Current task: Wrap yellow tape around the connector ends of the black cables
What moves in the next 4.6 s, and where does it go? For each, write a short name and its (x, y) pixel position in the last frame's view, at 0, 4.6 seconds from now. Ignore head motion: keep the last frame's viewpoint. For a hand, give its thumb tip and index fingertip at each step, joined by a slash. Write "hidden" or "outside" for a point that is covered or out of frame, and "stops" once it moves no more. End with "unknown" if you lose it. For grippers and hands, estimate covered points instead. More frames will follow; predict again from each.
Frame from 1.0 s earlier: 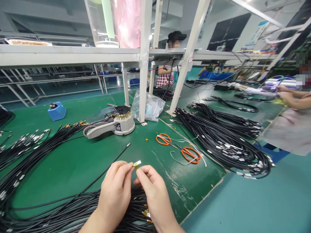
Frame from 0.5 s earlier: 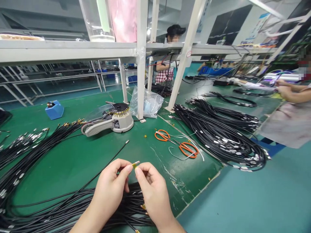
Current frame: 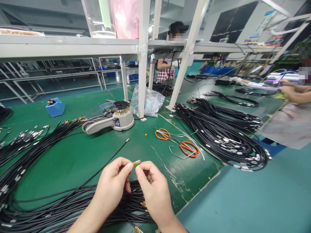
black cable with metal connector: (89, 180) (130, 170)
left hand: (135, 162)/(132, 172) (135, 165)/(144, 161)

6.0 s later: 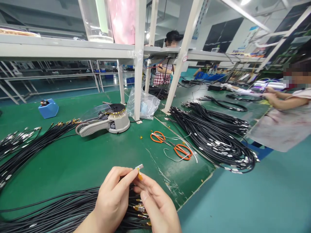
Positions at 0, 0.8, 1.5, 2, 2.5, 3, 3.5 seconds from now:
black cable with metal connector: (134, 171) (130, 171) (123, 172) (128, 172) (130, 173) (131, 174) (132, 181)
piece of yellow tape: (139, 175) (135, 171) (130, 169) (133, 171) (134, 172) (134, 172) (135, 178)
left hand: (127, 178)/(140, 170) (127, 174)/(133, 172) (127, 170)/(129, 174) (130, 172)/(132, 178) (132, 171)/(129, 184) (134, 172)/(130, 186) (135, 180)/(132, 194)
right hand: (143, 189)/(137, 172) (147, 177)/(139, 175) (141, 173)/(137, 177) (136, 174)/(134, 179) (137, 174)/(134, 180) (137, 173)/(136, 181) (137, 177)/(137, 184)

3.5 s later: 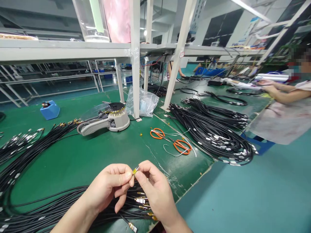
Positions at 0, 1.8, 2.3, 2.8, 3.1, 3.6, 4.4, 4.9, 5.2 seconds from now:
black cable with metal connector: (131, 174) outside hidden hidden hidden hidden hidden hidden hidden
black cable with metal connector: hidden hidden hidden hidden hidden (76, 198) (72, 188) (139, 179) (150, 184)
left hand: (135, 173)/(132, 186) outside outside outside outside (53, 201)/(63, 201) (37, 197)/(41, 203) (135, 186)/(141, 184) (150, 189)/(145, 204)

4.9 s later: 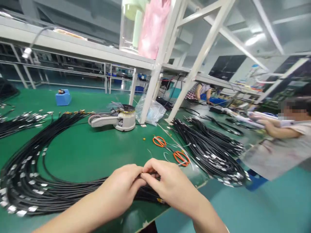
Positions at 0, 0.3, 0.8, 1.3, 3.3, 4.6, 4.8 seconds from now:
black cable with metal connector: (142, 173) (155, 180) (164, 181) (189, 190) (56, 164) stops
left hand: (141, 176)/(145, 177) (154, 181)/(147, 196) (167, 183)/(159, 194) (202, 196)/(187, 203) (3, 198)/(19, 192) (42, 150)/(52, 150) (43, 148)/(50, 150)
right hand: (147, 173)/(144, 174) (198, 175)/(190, 169) (195, 175)/(190, 169) (200, 189)/(199, 185) (157, 134)/(159, 140) (70, 162)/(68, 171) (73, 161)/(70, 171)

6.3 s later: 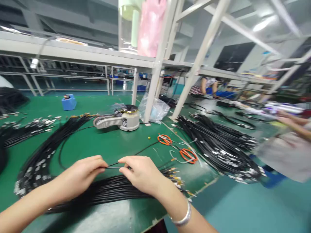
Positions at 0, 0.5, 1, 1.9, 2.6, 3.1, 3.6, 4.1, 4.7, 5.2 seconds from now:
black cable with metal connector: (113, 168) (132, 168) (125, 180) (152, 194) (183, 206) (183, 212) (186, 216) (185, 217) (189, 219) (182, 197)
left hand: (104, 167)/(108, 171) (128, 172)/(126, 177) (123, 178)/(123, 185) (156, 197)/(154, 201) (197, 216)/(196, 206) (195, 219)/(191, 227) (198, 222)/(193, 229) (199, 226)/(194, 232) (204, 229)/outside (194, 209)/(195, 207)
right hand: (124, 167)/(120, 167) (194, 170)/(184, 173) (160, 186)/(151, 177) (189, 198)/(183, 187) (202, 213)/(202, 208) (206, 219)/(210, 229) (208, 221)/(211, 231) (209, 222)/(210, 232) (210, 229)/outside (196, 201)/(199, 211)

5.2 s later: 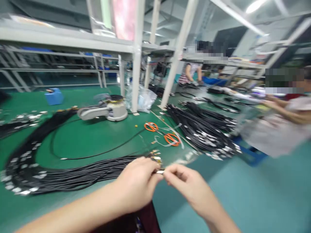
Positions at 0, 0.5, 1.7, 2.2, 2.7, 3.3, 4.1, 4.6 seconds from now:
black cable with metal connector: (158, 172) (84, 158) (112, 149) stops
black cable with metal connector: hidden hidden (61, 158) (80, 150) (112, 166) (146, 174) (228, 215) (223, 218)
left hand: (161, 177)/(164, 176) (32, 172)/(42, 170) (54, 159)/(64, 158) unknown
right hand: (164, 170)/(167, 178) (135, 131)/(134, 131) (67, 160)/(67, 158) (182, 154)/(174, 155) (214, 156)/(206, 155) (236, 174)/(227, 170) (252, 220)/(248, 223) (243, 218)/(242, 231)

